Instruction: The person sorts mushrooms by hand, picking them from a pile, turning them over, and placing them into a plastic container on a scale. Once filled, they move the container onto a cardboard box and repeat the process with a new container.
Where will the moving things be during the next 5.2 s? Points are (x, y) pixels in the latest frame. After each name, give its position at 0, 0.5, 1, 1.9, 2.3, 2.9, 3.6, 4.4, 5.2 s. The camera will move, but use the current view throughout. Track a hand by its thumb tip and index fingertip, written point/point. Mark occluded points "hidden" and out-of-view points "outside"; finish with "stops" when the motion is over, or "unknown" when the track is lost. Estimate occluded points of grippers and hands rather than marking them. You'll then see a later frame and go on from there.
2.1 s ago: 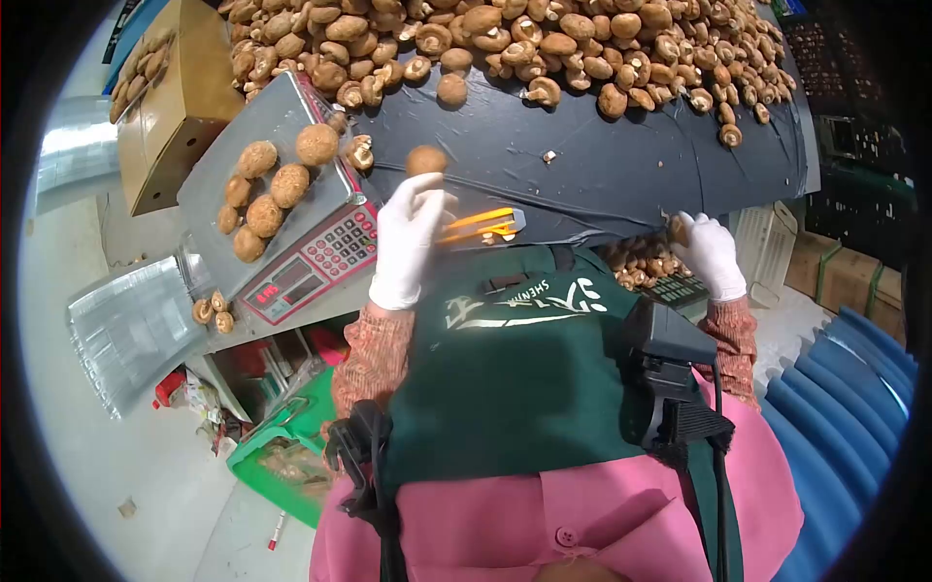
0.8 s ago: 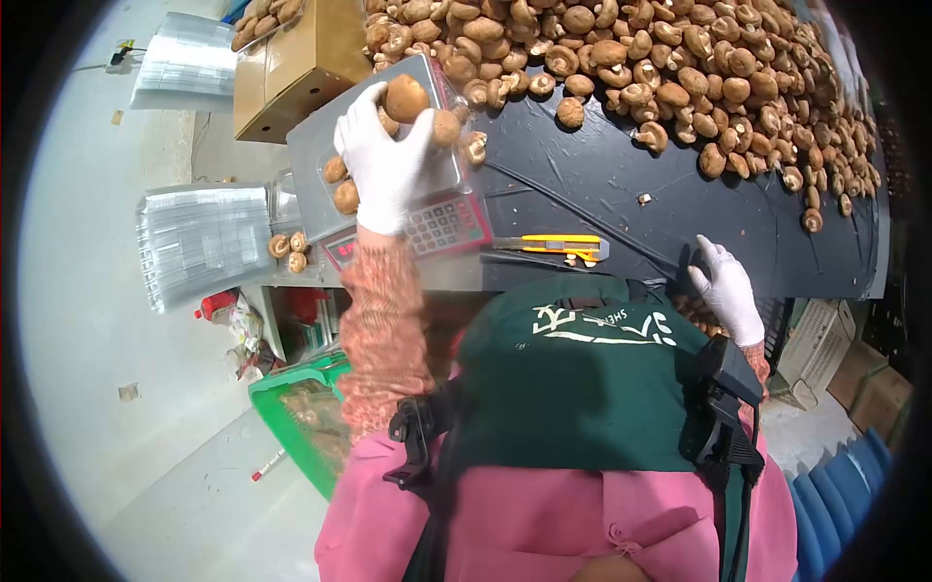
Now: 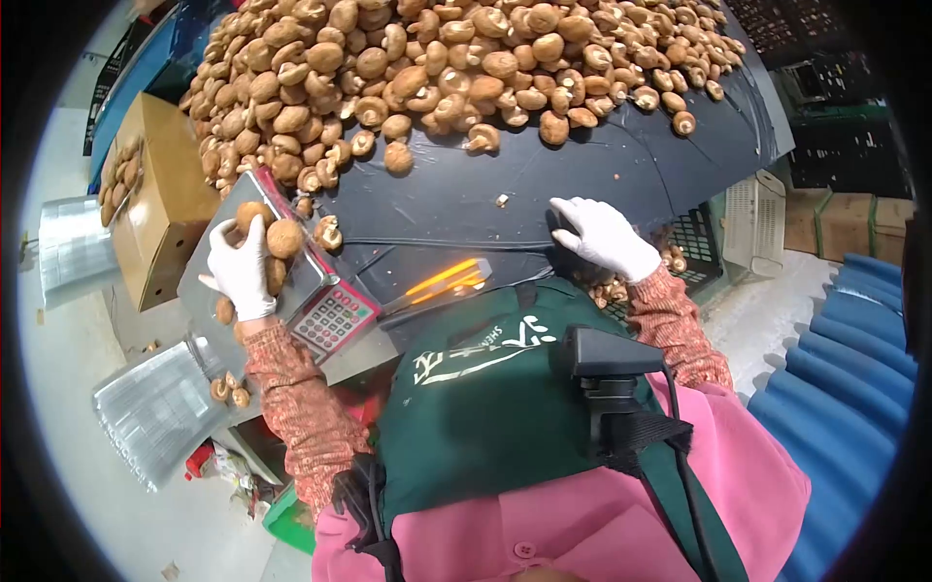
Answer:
brown mushroom with split cap: (581, 118) (581, 116) (552, 141) (468, 213) (450, 229) (549, 242) hidden hidden hidden
left hand: (259, 218)/(237, 222) (243, 226)/(223, 226) (440, 225)/(433, 198) (445, 247)/(409, 207) (451, 256)/(423, 225) (474, 260)/(483, 246) (458, 246)/(469, 240) (471, 240)/(483, 237) (505, 237)/(503, 225)
right hand: (559, 234)/(558, 203) (586, 126)/(590, 104) (571, 137)/(541, 129) (487, 217)/(457, 191) (464, 243)/(439, 210) (551, 260)/(541, 225) (547, 135)/(572, 106) (654, 193)/(652, 170) (601, 146)/(592, 122)

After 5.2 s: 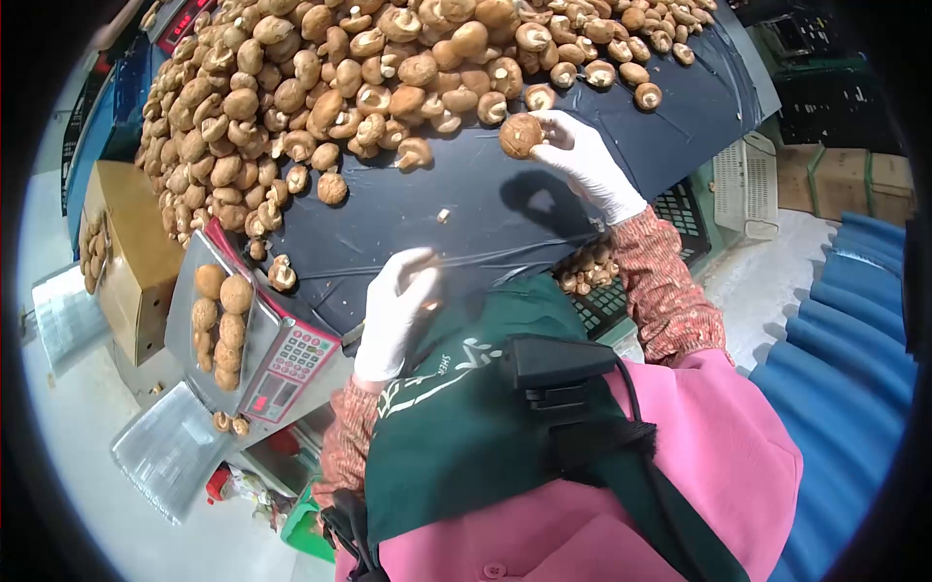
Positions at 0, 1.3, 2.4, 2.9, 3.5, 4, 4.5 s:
large brown mushroom: hidden hidden hidden (475, 37) (427, 203) (283, 331) (203, 354)
left hand: (431, 272)/(433, 255) (477, 261)/(477, 238) (481, 235)/(473, 209) (461, 231)/(452, 210) (395, 215)/(442, 186) (311, 344)/(286, 273) (218, 334)/(193, 344)
right hand: (533, 149)/(525, 120) (567, 147)/(565, 126) (600, 205)/(594, 173) (470, 60)/(482, 18) (451, 230)/(410, 162) (389, 280)/(353, 222) (400, 245)/(383, 214)

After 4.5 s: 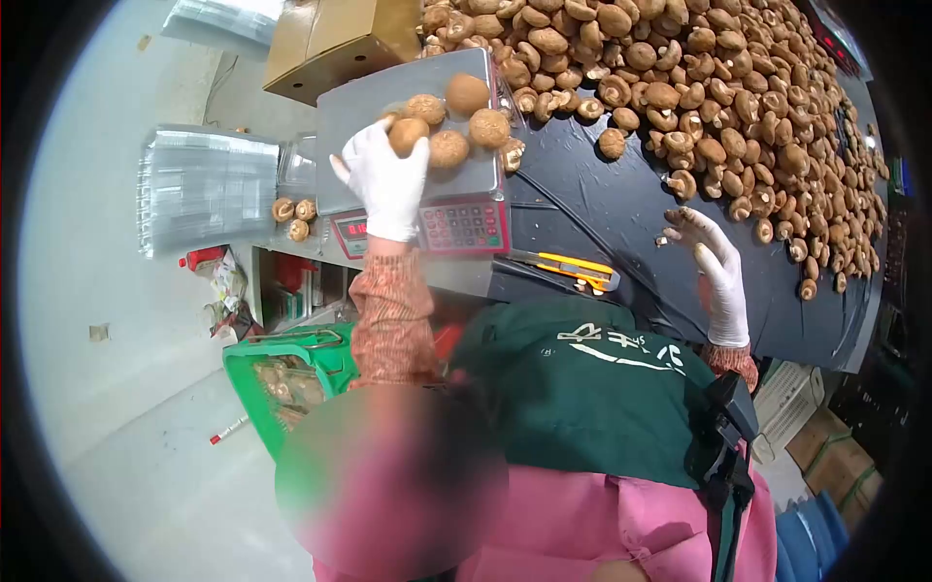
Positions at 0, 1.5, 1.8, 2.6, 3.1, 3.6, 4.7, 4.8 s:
round brown mushroom: (466, 95) (424, 63) (344, 9) outside outside hidden hidden hidden
clear plastic container filled with mushrooms: (431, 131) (391, 115) (324, 52) outside outside stops
large brown mushroom: (408, 137) (359, 113) (287, 45) outside outside hidden hidden hidden
clear plastic container: hidden hidden hidden (203, 185) (203, 185) (206, 184) (421, 122) (421, 122)
left hand: (427, 138)/(387, 120) (317, 163)/(321, 151) (259, 94)/(264, 85) (350, 6)/outside (163, 141)/(136, 148) (162, 205)/(157, 211) (604, 211)/(607, 191) (643, 219)/(640, 198)
right hand: (696, 245)/(681, 211) (483, 89)/(481, 84) (383, 19)/(389, 21) (562, 68)/(555, 65) (668, 163)/(654, 151) (680, 226)/(666, 209) (686, 195)/(689, 178) (688, 213)/(695, 185)

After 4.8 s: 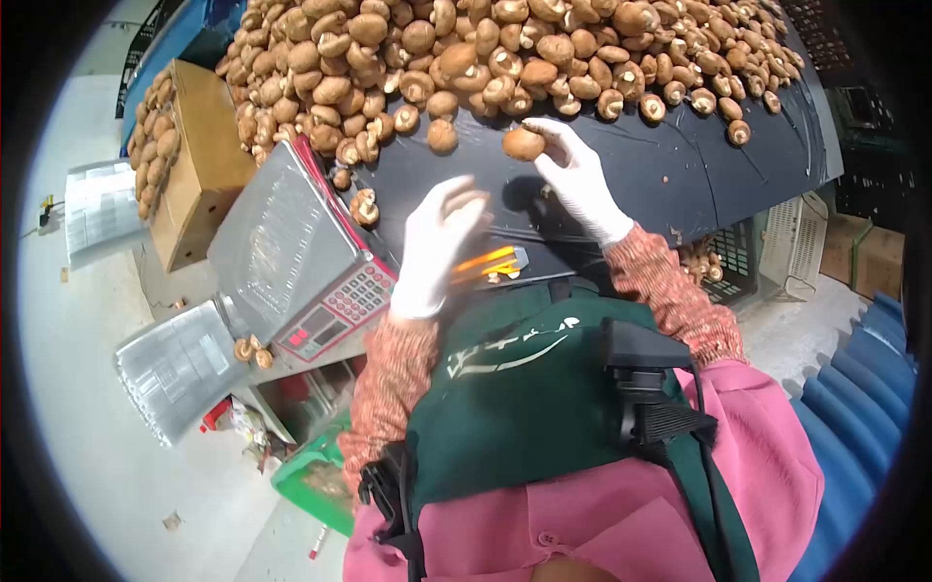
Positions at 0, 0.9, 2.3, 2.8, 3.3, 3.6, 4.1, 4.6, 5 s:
brown mushroom with white stem: (523, 143) (497, 180) (472, 212) (450, 234) (267, 269) (273, 268) (282, 268) stops
smooth brown mushroom: hidden (534, 69) (483, 172) (458, 182) (266, 242) stops
brown mushroom: hidden hidden (544, 46) (487, 89) (283, 203) (304, 211) stops
left hand: (478, 204)/(474, 181) (481, 182)/(493, 166) (466, 173)/(484, 159) (443, 200)/(459, 159) (281, 247)/(256, 235) (285, 251)/(256, 235) (369, 205)/(353, 162) (513, 299)/(521, 263) (536, 290)/(523, 256)
right hand: (536, 157)/(527, 124) (541, 81)/(543, 58) (538, 58)/(550, 33) (507, 81)/(483, 68) (295, 209)/(272, 195) (336, 221)/(316, 190) (553, 284)/(554, 258) (589, 300)/(587, 282) (601, 259)/(594, 247)

